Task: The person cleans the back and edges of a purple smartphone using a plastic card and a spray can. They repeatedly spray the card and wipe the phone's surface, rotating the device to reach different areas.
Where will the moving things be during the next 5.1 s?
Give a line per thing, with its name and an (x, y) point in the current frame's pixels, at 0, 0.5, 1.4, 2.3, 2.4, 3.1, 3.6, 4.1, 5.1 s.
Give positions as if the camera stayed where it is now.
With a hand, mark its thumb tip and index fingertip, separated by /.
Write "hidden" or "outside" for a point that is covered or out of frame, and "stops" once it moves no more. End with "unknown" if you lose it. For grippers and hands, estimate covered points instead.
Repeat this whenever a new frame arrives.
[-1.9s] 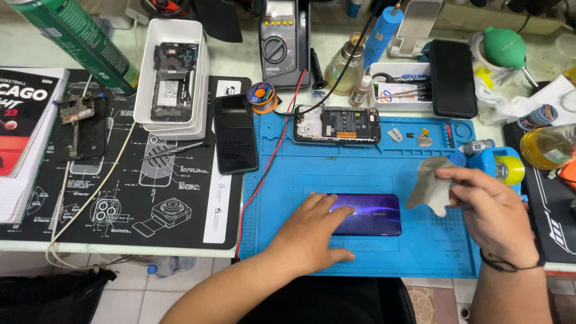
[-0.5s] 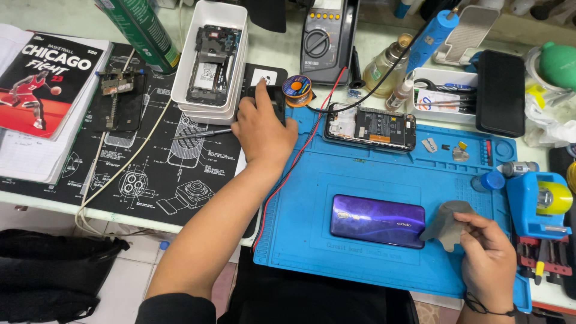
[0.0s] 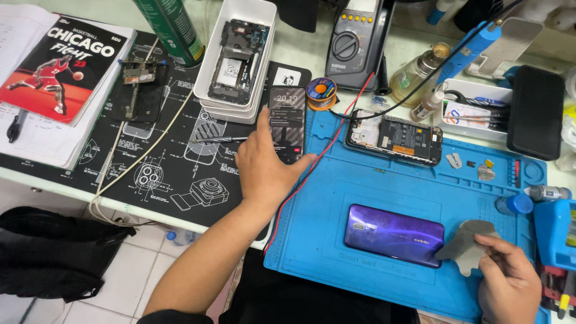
purple smartphone: (394, 236) (394, 236) (396, 236) (401, 210) (391, 213) (388, 220) (389, 223) (385, 233) (382, 234)
thin metal pry sheet: (468, 246) (466, 246) (485, 253) (524, 241) (526, 228) (508, 218) (504, 229) (523, 218) (502, 219)
black precision screwdriver: (219, 140) (231, 134) (206, 131) stops
left hand: (312, 158)/(260, 108) (266, 143)/(236, 127) (364, 236)/(357, 204) (430, 227)/(429, 200) (428, 218)/(429, 193) (422, 220)/(426, 201) (425, 220)/(424, 202) (420, 218)/(425, 211) (418, 229)/(418, 220)
right hand: (482, 258)/(485, 243) (479, 257)/(480, 244) (498, 259)/(501, 253) (484, 243)/(492, 234) (479, 231)/(486, 224) (462, 213)/(467, 216) (461, 214)/(463, 214) (465, 224)/(470, 223) (461, 236)/(463, 236)

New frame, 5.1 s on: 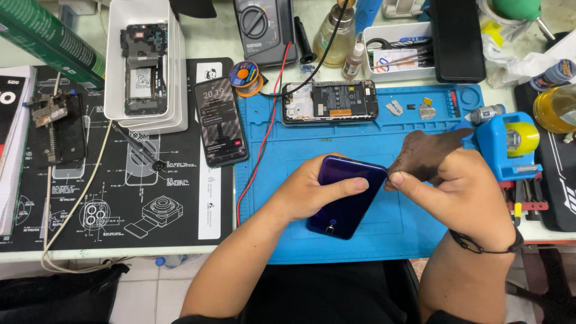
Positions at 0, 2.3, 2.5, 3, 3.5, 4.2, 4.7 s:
purple smartphone: (347, 197) (342, 192) (337, 186) (335, 183) (338, 185) (334, 178) (335, 180)
thin metal pry sheet: (427, 153) (381, 117) (385, 111) (384, 102) (387, 102) (379, 95) (395, 104)
green spray can: (52, 43) (168, 82) (505, 109) (479, 222) (463, 219) (506, 160) (506, 146)
left hand: (361, 185)/(362, 176) (348, 163)/(356, 154) (344, 155)/(352, 146) (340, 153)/(346, 139) (342, 155)/(348, 138) (335, 148)/(339, 129) (342, 160)/(346, 144)
right hand: (396, 180)/(397, 180) outside (493, 95)/(513, 12) (448, 200)/(501, 135) (434, 199)/(480, 130) (487, 152)/outside (497, 164)/outside

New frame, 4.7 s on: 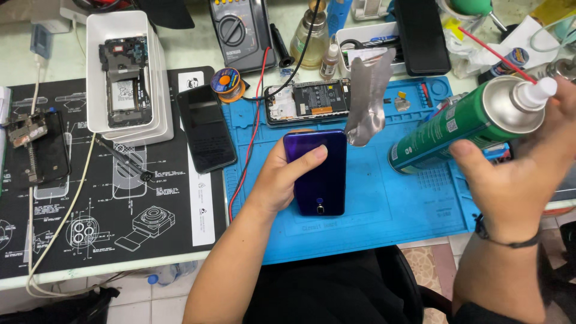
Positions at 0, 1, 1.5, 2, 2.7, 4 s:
purple smartphone: (318, 173) (321, 180) (326, 186) (335, 188) (348, 198) (343, 191)
thin metal pry sheet: (367, 97) (380, 120) (375, 135) (400, 146) (404, 199) (404, 220)
left hand: (322, 152)/(325, 138) (329, 164)/(327, 157) (334, 174)/(333, 163) (346, 179)/(336, 153) (352, 198)/(360, 181) (355, 209)/(353, 190)
right hand: (460, 146)/(553, 103) (365, 151)/(370, 144) (367, 163)/(385, 165) (375, 171)/(380, 167) (382, 188)/(383, 179) (376, 202)/(377, 189)

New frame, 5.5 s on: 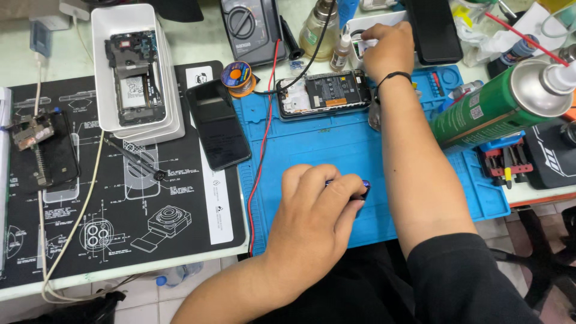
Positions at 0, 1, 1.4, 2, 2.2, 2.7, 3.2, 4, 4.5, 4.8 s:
purple smartphone: (357, 191) (346, 191) (350, 189) (356, 188) (360, 188) (370, 186) (378, 192) (367, 187) (367, 185) (372, 189)
white plastic card with logo: (367, 45) (371, 159) (432, 168) (432, 155) (434, 155) (431, 163) (434, 172) (446, 161) (440, 162) (448, 167)
left hand: (360, 205)/(361, 186) (353, 200)/(348, 177) (356, 196)/(354, 172) (365, 192)/(363, 165) (368, 193)/(370, 167) (373, 195)/(380, 172) (372, 202)/(383, 182) (375, 201)/(381, 186) (371, 203)/(373, 188) (375, 205)/(377, 190)
right hand: (372, 52)/(364, 39) (374, 157)/(384, 146) (390, 177)/(392, 168) (381, 168)/(385, 160) (383, 171)/(387, 161) (385, 175)/(388, 167) (388, 186)/(391, 176) unknown

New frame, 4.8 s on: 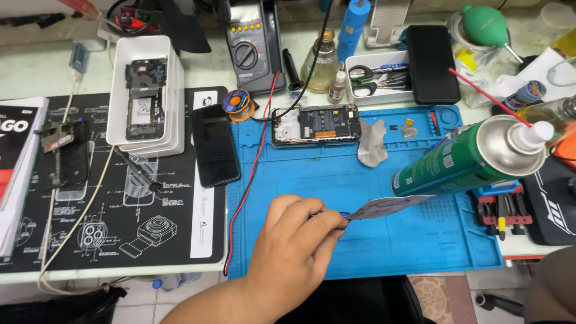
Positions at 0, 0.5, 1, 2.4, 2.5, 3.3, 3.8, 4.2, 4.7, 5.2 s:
purple smartphone: (338, 219) (334, 211) (319, 213) (302, 204) (302, 205) (313, 203) (326, 213) (337, 213) (346, 216) (344, 215)
green spray can: (465, 160) (465, 160) (465, 160) (419, 209) (418, 210) (466, 148) (471, 145) stops
white plastic card with logo: (390, 206) (388, 198) (364, 166) (339, 138) (339, 138) (357, 149) (383, 177) (386, 189) (399, 207) (400, 204)
left hand: (342, 235)/(341, 221) (337, 237)/(338, 222) (333, 216)/(322, 188) (319, 196)/(304, 162) (319, 195)/(304, 162) (326, 208)/(314, 176) (339, 221)/(336, 193) (345, 224)/(341, 199) (348, 233)/(347, 207) (347, 231)/(346, 207)
right hand: (488, 221)/outside (498, 181)/outside (460, 183)/(564, 128) (393, 204)/(413, 145) (393, 205)/(411, 146) (454, 146)/(531, 119) (363, 196)/(361, 185) (366, 203)/(368, 194) (369, 214)/(375, 205) (369, 212)/(376, 202)

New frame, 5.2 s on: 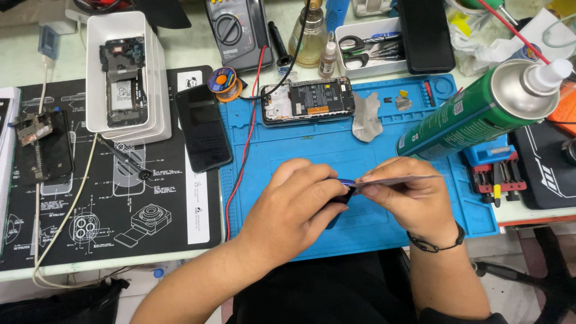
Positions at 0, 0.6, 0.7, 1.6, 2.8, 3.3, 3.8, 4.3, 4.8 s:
purple smartphone: (339, 196) (342, 198) (343, 198) (329, 186) (330, 194) (334, 203) (338, 204) (305, 190) (289, 190)
green spray can: (475, 112) (475, 112) (475, 112) (475, 112) (475, 112) (475, 112) (475, 112) (475, 112) (464, 172)
white plastic card with logo: (396, 181) (395, 183) (395, 189) (395, 192) (397, 205) (381, 182) (381, 191) (345, 142) (322, 128)
left hand: (343, 212)/(341, 187) (338, 216)/(346, 186) (338, 215)/(348, 187) (328, 204)/(357, 182) (328, 213)/(357, 196) (332, 215)/(345, 183) (336, 217)/(348, 185) (305, 172)/(300, 160) (279, 152)/(280, 141)
right hand: (365, 191)/(371, 180) (361, 193)/(362, 187) (362, 196)/(364, 189) (366, 201)/(364, 194) (353, 216)/(362, 207) (360, 196)/(361, 184) (359, 201)/(359, 191) (452, 157)/(491, 138) (435, 167)/(495, 103)

